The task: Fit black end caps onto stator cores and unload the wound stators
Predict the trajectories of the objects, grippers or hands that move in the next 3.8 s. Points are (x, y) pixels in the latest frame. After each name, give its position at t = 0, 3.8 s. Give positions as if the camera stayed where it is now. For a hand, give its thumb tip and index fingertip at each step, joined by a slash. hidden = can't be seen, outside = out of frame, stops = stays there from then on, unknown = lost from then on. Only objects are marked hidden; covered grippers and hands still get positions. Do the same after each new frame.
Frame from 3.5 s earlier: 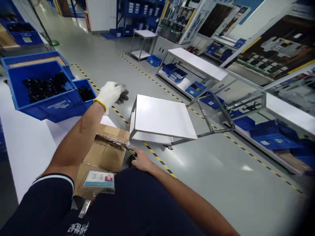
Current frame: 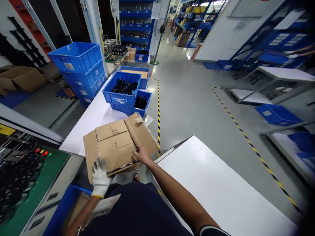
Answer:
flat cardboard sheet: (116, 149) (195, 171)
left hand: (110, 173)/(103, 159) (119, 156)/(113, 156)
right hand: (133, 152)/(135, 151) (111, 134)/(115, 139)

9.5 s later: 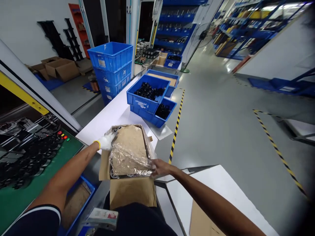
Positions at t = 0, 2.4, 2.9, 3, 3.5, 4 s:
cardboard box of stator cores: (129, 156) (117, 139) (122, 140) (118, 137) (102, 123) (95, 120)
clear plastic liner bag: (130, 161) (122, 151) (112, 128) (111, 129) (109, 130) (103, 127)
left hand: (116, 144)/(116, 138) (95, 148)/(92, 141) (102, 163)/(94, 161) unknown

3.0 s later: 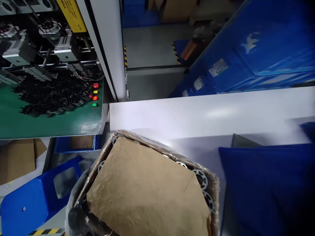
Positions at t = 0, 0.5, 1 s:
cardboard box of stator cores: (145, 184) (146, 127) (140, 111)
clear plastic liner bag: (151, 149) (143, 157) (140, 137)

